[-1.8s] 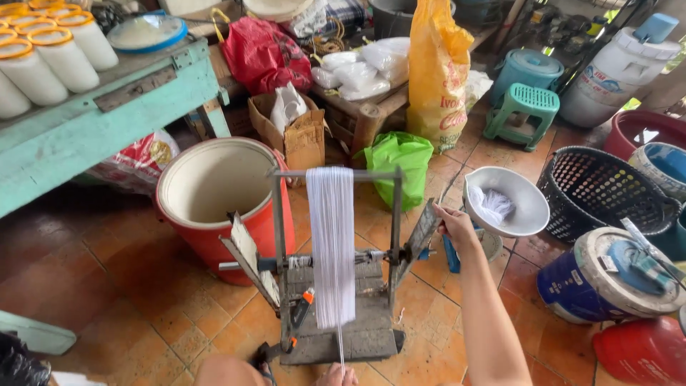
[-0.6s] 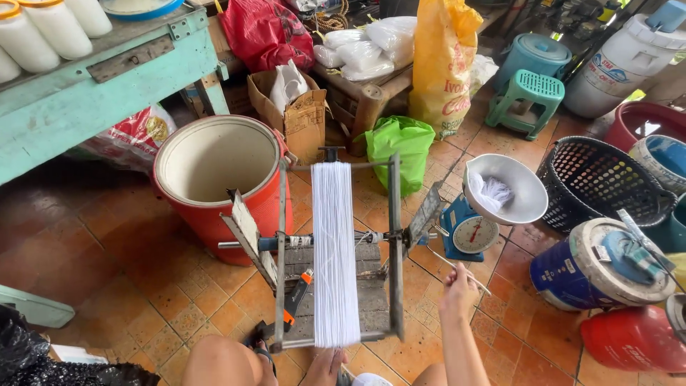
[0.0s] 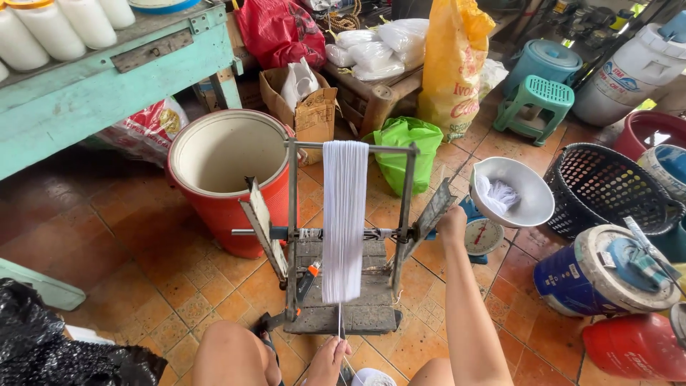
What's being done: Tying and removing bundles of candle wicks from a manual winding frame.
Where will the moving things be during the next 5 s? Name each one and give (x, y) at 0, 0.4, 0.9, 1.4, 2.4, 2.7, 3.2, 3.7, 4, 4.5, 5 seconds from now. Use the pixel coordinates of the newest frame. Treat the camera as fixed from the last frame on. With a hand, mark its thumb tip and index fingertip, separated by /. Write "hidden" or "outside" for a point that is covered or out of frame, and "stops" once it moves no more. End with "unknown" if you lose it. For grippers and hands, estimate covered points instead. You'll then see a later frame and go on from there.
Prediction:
loose white wick strand: (341, 322) (332, 318) (330, 324) (325, 324) (316, 350) (313, 359) (335, 326) (328, 318) (341, 320) (323, 331) (313, 320)
left hand: (342, 341)/(347, 353) (334, 351)/(336, 366) (333, 352)/(337, 369) (330, 358)/(332, 374) (342, 271)/(349, 256) (345, 275)/(337, 276) (332, 354)/(338, 332) (336, 328)/(324, 320) (343, 315)/(345, 316) (325, 342)/(327, 337) (316, 337)/(317, 336)
right hand: (451, 226)/(453, 217) (431, 221)/(431, 226) (456, 230)/(425, 245) (429, 269)/(419, 287) (440, 286)/(430, 297) (446, 293)/(435, 301) (445, 287)/(433, 301) (448, 297)/(441, 290) (448, 300)/(438, 295) stops

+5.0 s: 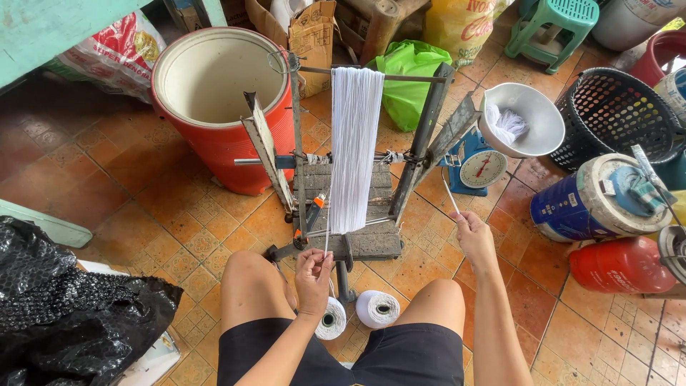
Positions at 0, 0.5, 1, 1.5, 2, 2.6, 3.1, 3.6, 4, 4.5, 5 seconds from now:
loose white wick strand: (327, 241) (354, 258) (348, 239) (353, 305) (346, 286) (351, 248) (366, 222) (349, 258) (345, 255) (354, 250) (339, 237)
left hand: (330, 257)/(331, 256) (356, 290)/(358, 290) (334, 342)/(334, 337) (363, 175)/(340, 170) (358, 193)/(371, 189) (356, 290)/(363, 295) (358, 215)/(376, 200) (342, 270)/(349, 277) (346, 268)/(348, 275) (348, 233)/(358, 238) (338, 236)/(345, 245)
right hand: (460, 219)/(450, 216) (456, 218)/(444, 224) (430, 206)/(424, 207) (436, 197)/(429, 197) (431, 204)/(430, 203) (378, 230)/(368, 237) (367, 258)/(360, 268) (370, 264)/(362, 251) (349, 241)/(345, 255) (350, 259)/(345, 263) (388, 167)/(394, 148)

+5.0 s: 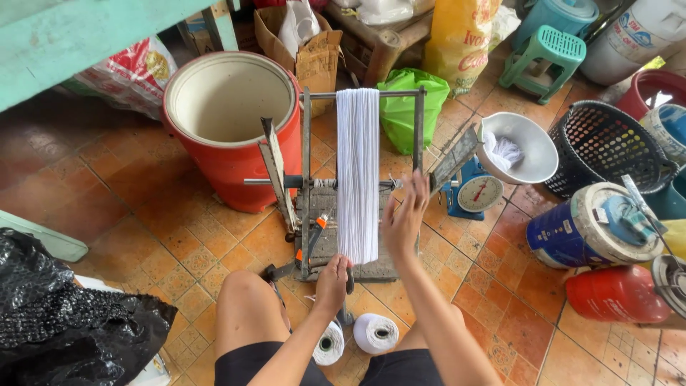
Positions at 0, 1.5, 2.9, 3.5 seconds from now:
metal winding frame wound with white wick: (358, 177) (360, 192) (369, 184) (365, 172)
loose white wick strand: (344, 261) (356, 322) (361, 256) (346, 246)
left hand: (343, 260)/(350, 269) outside (351, 329)/(354, 344) (356, 245)/(331, 237)
right hand: (395, 194)/(402, 176) (342, 285)/(362, 269) (412, 299)/(413, 278) (436, 210)/(449, 199)

